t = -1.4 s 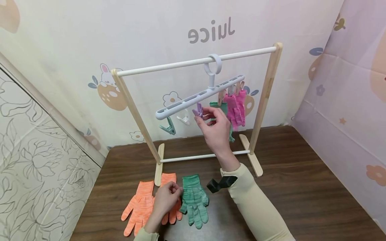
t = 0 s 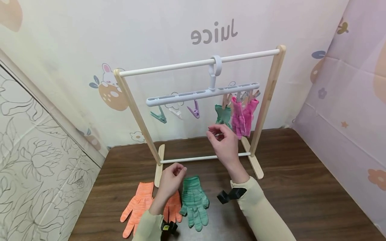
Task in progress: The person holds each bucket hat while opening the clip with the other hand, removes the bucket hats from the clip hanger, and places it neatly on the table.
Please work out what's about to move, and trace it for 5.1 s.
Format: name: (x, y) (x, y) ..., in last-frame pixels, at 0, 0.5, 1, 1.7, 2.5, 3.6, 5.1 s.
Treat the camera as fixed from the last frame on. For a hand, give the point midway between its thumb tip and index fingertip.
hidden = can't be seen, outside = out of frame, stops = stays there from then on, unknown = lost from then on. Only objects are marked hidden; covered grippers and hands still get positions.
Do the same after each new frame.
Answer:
green knit glove: (223, 117) (223, 117) (223, 117) (222, 124) (221, 126) (219, 144) (227, 137)
left hand: (192, 171) (198, 156) (210, 145) (219, 132) (221, 115) (234, 102) (233, 104)
right hand: (213, 130) (227, 131) (233, 131) (234, 129) (233, 132) (227, 137) (239, 133)

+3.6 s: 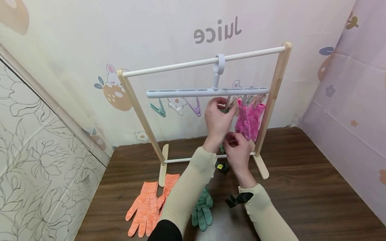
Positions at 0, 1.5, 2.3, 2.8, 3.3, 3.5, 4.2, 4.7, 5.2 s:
green knit glove: (223, 144) (231, 138) (232, 137) (232, 140) (232, 141) (232, 145) (235, 154) (244, 171) (255, 187)
pale blue clip hanger: (215, 92) (208, 92) (208, 92) (208, 92) (207, 92) (206, 93) (203, 92) stops
right hand: (231, 137) (244, 133) (246, 132) (246, 139) (246, 141) (246, 143) (250, 150) (259, 166) (265, 178)

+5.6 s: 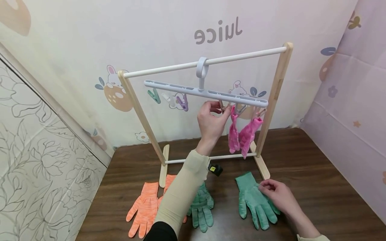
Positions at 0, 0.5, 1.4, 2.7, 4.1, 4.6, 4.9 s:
green knit glove: (255, 199) (254, 199) (247, 195) stops
pink knit glove: (233, 133) (233, 133) (233, 133) (233, 133) (233, 138) (232, 145) (232, 147)
left hand: (232, 105) (232, 105) (227, 110) (244, 110) (244, 108) (248, 109) (247, 110)
right hand: (266, 188) (270, 189) (269, 176) (250, 139) (244, 134) (242, 136) (242, 137)

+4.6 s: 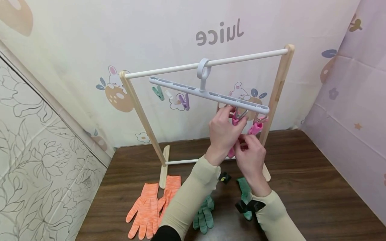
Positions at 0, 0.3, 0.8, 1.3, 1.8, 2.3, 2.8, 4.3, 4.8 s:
pink knit glove: (233, 146) (233, 148) (234, 148) (234, 148) (236, 146) (235, 149) (235, 158) (228, 191) (229, 198)
right hand: (243, 137) (243, 138) (244, 139) (244, 139) (246, 142) (248, 148) (249, 154) (239, 179) (242, 186)

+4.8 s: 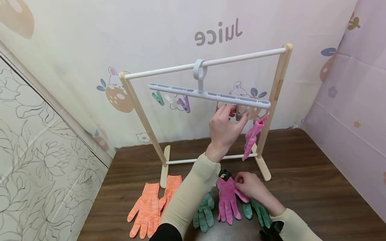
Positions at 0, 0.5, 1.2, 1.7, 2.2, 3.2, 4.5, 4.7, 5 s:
pink knit glove: (252, 137) (252, 137) (252, 137) (252, 137) (252, 137) (250, 129) (241, 132) stops
left hand: (250, 110) (249, 109) (248, 110) (245, 116) (257, 121) (251, 117) (261, 119) stops
right hand: (242, 185) (246, 188) (247, 184) (251, 179) (261, 157) (263, 133) (256, 143) stops

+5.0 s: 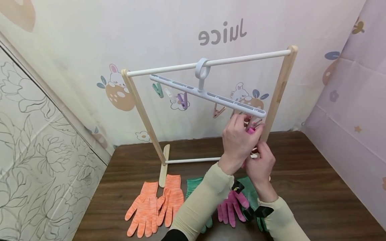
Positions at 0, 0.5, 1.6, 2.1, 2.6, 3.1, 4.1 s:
pink knit glove: (251, 132) (250, 132) (249, 163) (250, 171) (264, 175) (283, 183) (289, 199)
right hand: (257, 145) (256, 145) (264, 153) (260, 161) (275, 166) (292, 175) (300, 185)

